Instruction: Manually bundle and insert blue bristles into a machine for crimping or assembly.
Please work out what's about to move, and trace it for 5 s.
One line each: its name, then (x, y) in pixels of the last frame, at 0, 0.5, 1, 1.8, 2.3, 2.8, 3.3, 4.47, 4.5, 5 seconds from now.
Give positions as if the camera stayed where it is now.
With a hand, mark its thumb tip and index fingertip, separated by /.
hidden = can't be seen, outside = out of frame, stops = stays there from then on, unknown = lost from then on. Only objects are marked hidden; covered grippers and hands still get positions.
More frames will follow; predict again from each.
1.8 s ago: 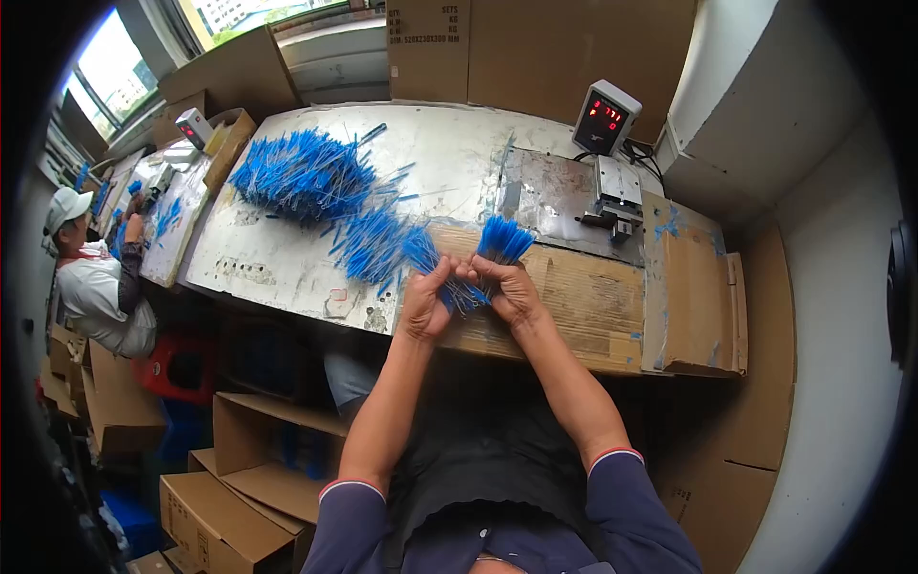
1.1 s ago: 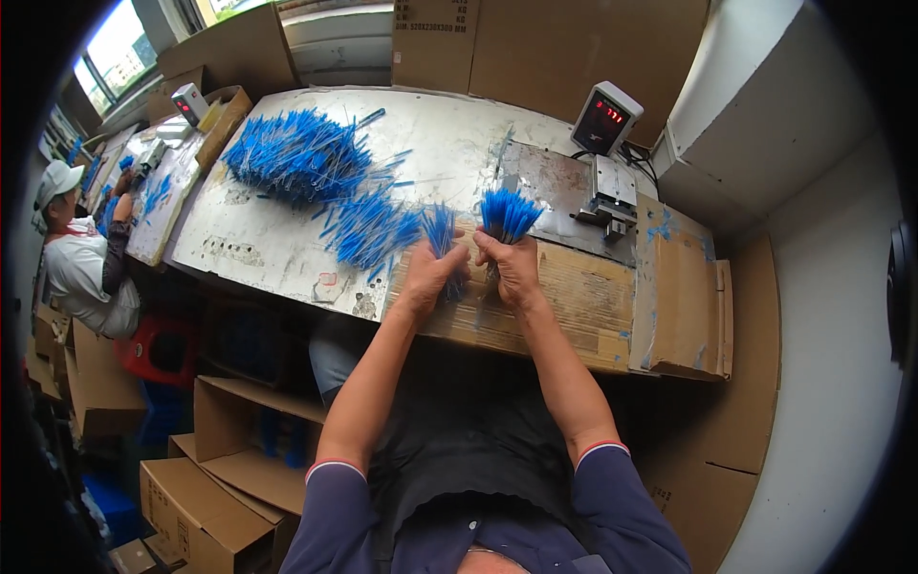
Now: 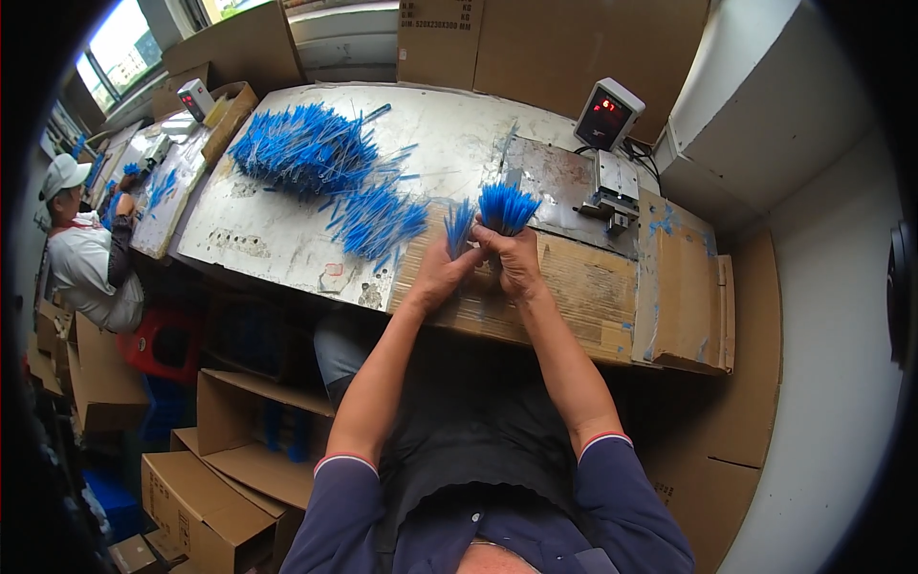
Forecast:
large bundle of blue bristles: (505, 218) (501, 219) (504, 218) (505, 207) (579, 204) (520, 234) (529, 245) (494, 228) (491, 228) (486, 228)
small bunch of blue bristles: (458, 234) (459, 234) (458, 238) (439, 240) (434, 234) (413, 238) (411, 240) (444, 226) stops
left hand: (484, 253)/(479, 238) (482, 257)/(472, 227) (466, 239)/(473, 238) (461, 247)/(467, 244) (453, 236)/(465, 234) (443, 231)/(435, 239) (443, 229)/(430, 237) (458, 233)/(463, 219) stops
right hand: (476, 230)/(481, 213) (471, 226)/(477, 216) (477, 228)/(478, 224) (476, 216)/(478, 214) (552, 192)/(552, 193) (487, 228)/(492, 227) (499, 253)/(501, 247) (468, 242)/(472, 232) stops

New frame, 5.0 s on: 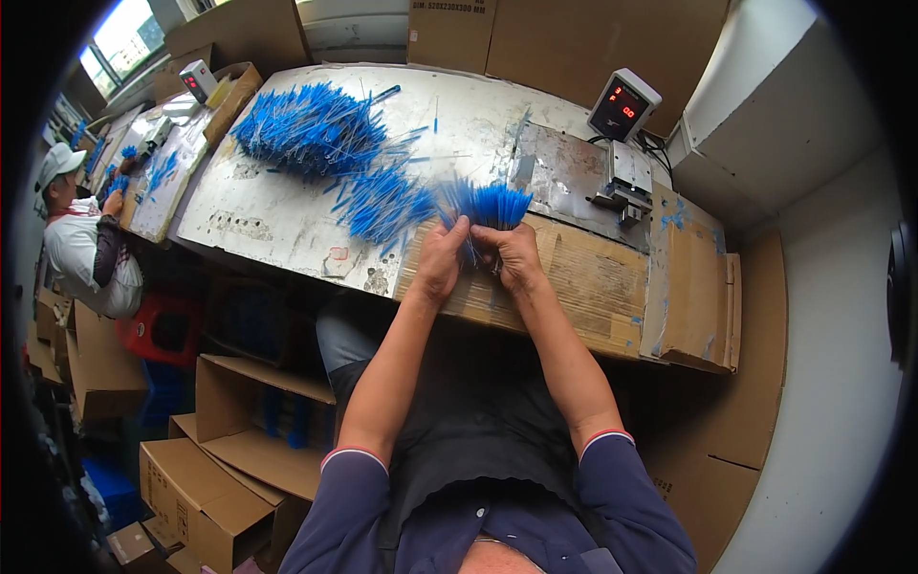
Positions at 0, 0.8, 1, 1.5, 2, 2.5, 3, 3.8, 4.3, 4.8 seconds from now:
large bundle of blue bristles: (498, 215) (502, 216) (501, 216) (522, 212) (513, 217) (516, 216) (514, 219) (526, 220) (527, 219) (540, 220)
small bunch of blue bristles: (456, 212) (452, 215) (449, 213) (431, 208) (455, 197) (455, 195) (462, 198) (418, 203) (439, 204) (301, 275)
left hand: (464, 217)/(474, 212) (469, 221)/(469, 210) (471, 219)/(471, 207) (443, 207)/(450, 210) (481, 206)/(471, 197) (479, 207)/(467, 194) (475, 204)/(473, 203) (445, 198)/(443, 203) (463, 207)/(461, 210) (325, 267)/(323, 268)
right hand: (474, 228)/(479, 220) (477, 229)/(482, 219) (477, 226)/(483, 212) (500, 220)/(505, 217) (490, 232)/(494, 224) (496, 231)/(498, 221) (493, 235)/(494, 224) (501, 228)/(504, 219) (504, 229)/(507, 218) (517, 225)/(520, 214)

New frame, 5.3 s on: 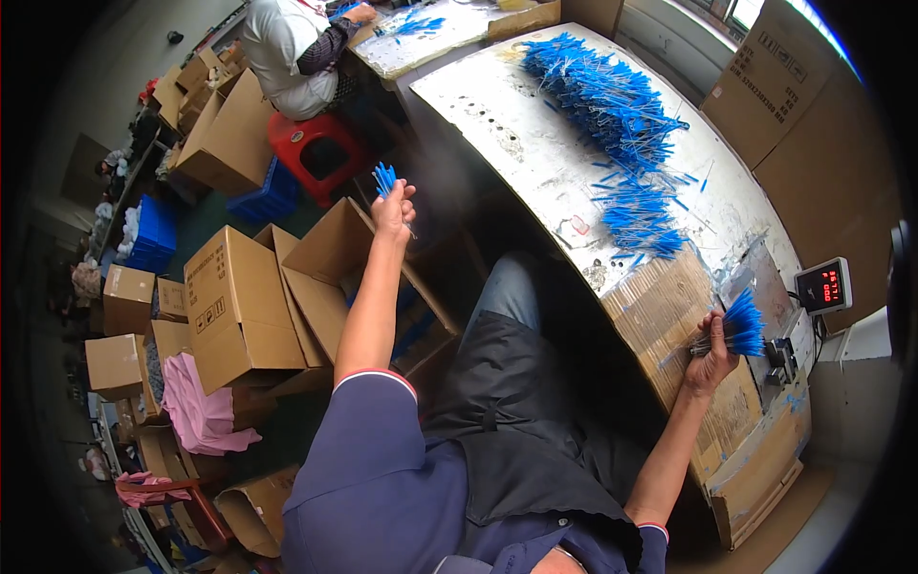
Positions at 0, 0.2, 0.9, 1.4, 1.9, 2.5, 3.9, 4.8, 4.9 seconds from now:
large bundle of blue bristles: (736, 329) (740, 328) (729, 317) (730, 311) (750, 333) (755, 334) (721, 312) stops
small bunch of blue bristles: (387, 185) (444, 198) (688, 273) (695, 282) (695, 279) (703, 293) (704, 281) (692, 284) (691, 284)
left hand: (398, 179)/(402, 181) (441, 187)/(461, 186) (696, 284)/(699, 282) (703, 298)/(704, 298) (703, 293)/(704, 289) (705, 312)/(704, 313) (701, 285)/(704, 296) (701, 299)/(708, 289) (701, 299)/(707, 288)
right hand: (718, 318)/(723, 314) (723, 319)/(732, 313) (708, 307)/(711, 305) (711, 301)/(715, 297) (739, 316)/(735, 316) (739, 316)/(740, 318) (700, 300)/(706, 296) (706, 299)/(710, 296) (706, 296)/(709, 295)

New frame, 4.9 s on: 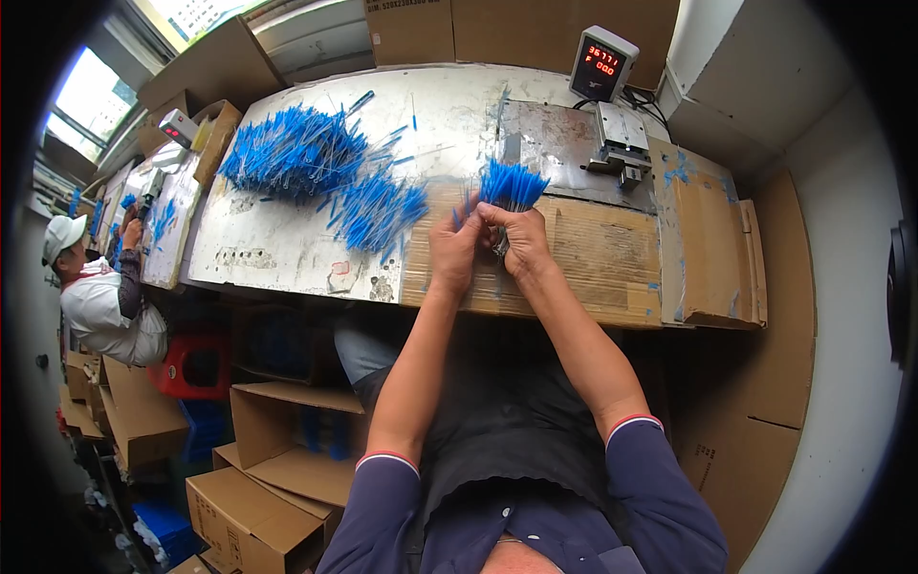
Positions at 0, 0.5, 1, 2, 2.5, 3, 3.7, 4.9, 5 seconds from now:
large bundle of blue bristles: (509, 195) (518, 196) (527, 197) (506, 178) (586, 165) (488, 200) (485, 196) (528, 194) (524, 193)
left hand: (480, 211)/(481, 195) (482, 210)/(486, 202) (469, 205)/(471, 203) (486, 213)/(493, 219) (489, 213)/(488, 197) (441, 202)/(468, 188) (450, 203)/(478, 196) (495, 246)/(517, 231) (493, 248)/(521, 241)
right hand: (481, 205)/(485, 200) (487, 202)/(494, 202) (497, 199)/(502, 197) (481, 198)/(486, 191) (552, 162)/(560, 160) (463, 223)/(466, 209) (463, 216)/(466, 201) (510, 209)/(512, 199) (505, 212)/(508, 199)

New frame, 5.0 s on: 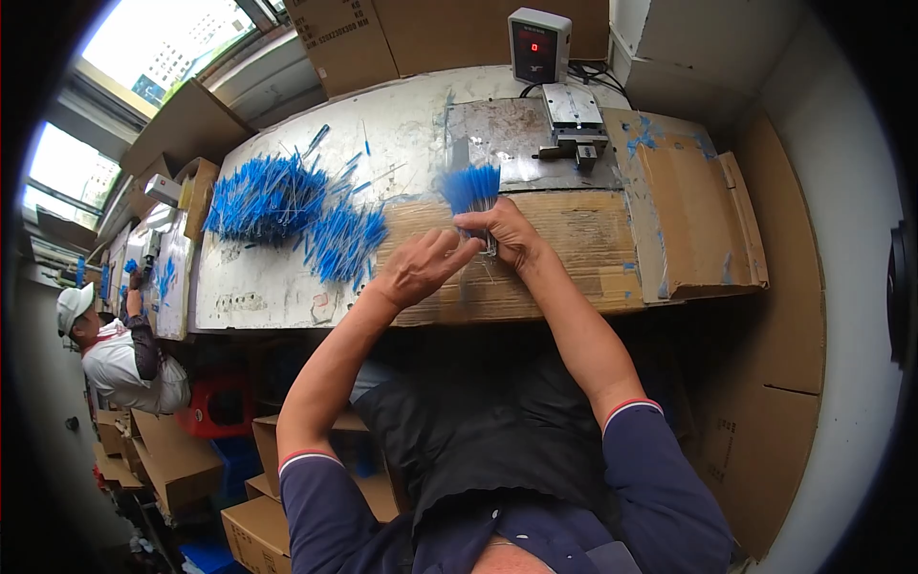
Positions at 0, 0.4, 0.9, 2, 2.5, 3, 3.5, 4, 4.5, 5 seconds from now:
large bundle of blue bristles: (473, 197) (487, 196) (484, 193) (501, 194) (489, 194) (518, 201) (519, 201) (512, 198) (516, 195) (507, 200)
left hand: (453, 257)/(478, 245) (441, 248)/(463, 232) (463, 238)/(457, 227) (479, 209)/(484, 201) (432, 166)/(424, 136) (508, 195)/(494, 152) (523, 215)/(508, 172) (454, 213)/(441, 201) (422, 189)/(409, 167) (469, 186)/(472, 165)
right hand: (458, 219)/(460, 206) (467, 210)/(462, 213) (473, 206)/(462, 205) (484, 226)/(473, 209) (468, 226)/(466, 209) (477, 222)/(485, 197) (482, 218)/(485, 195) (492, 218)/(490, 201) (494, 217)/(492, 198) (484, 226)/(482, 208)

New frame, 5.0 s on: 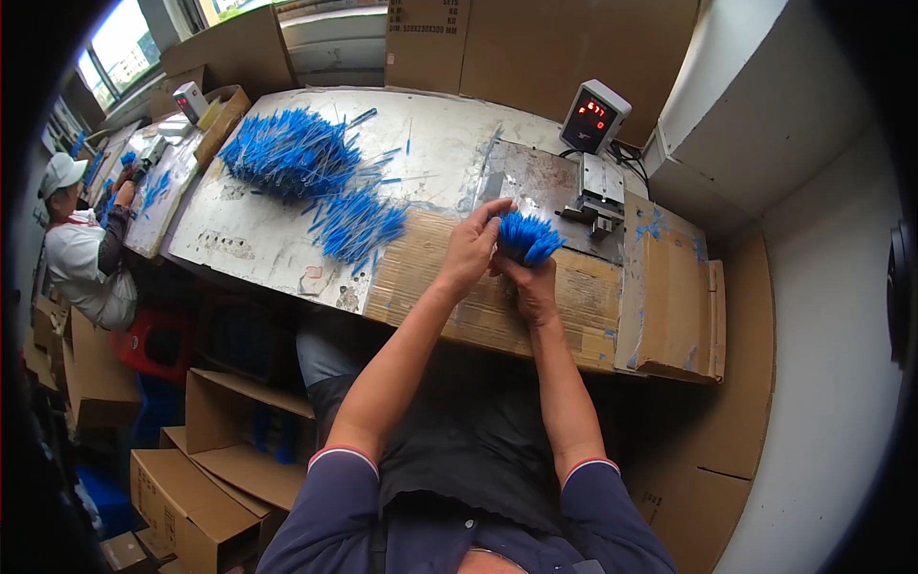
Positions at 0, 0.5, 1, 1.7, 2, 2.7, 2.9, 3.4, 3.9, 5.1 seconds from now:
left hand: (501, 218)/(508, 201) (381, 238)/(379, 224) (364, 222)/(360, 214) (406, 162)/(402, 158) (407, 137)/(400, 134) (450, 176)/(446, 174) (480, 233)/(475, 229) (497, 244)/(503, 224) (520, 249)/(529, 213) (425, 235)/(427, 232)
right hand: (498, 258)/(501, 241) (518, 246)/(521, 243) (517, 249)/(521, 243) (505, 249)/(507, 245) (500, 252)/(500, 249) (520, 249)/(519, 248) (509, 254)/(509, 249) (502, 253)/(503, 251) (502, 246)/(505, 238) (543, 229)/(546, 225)

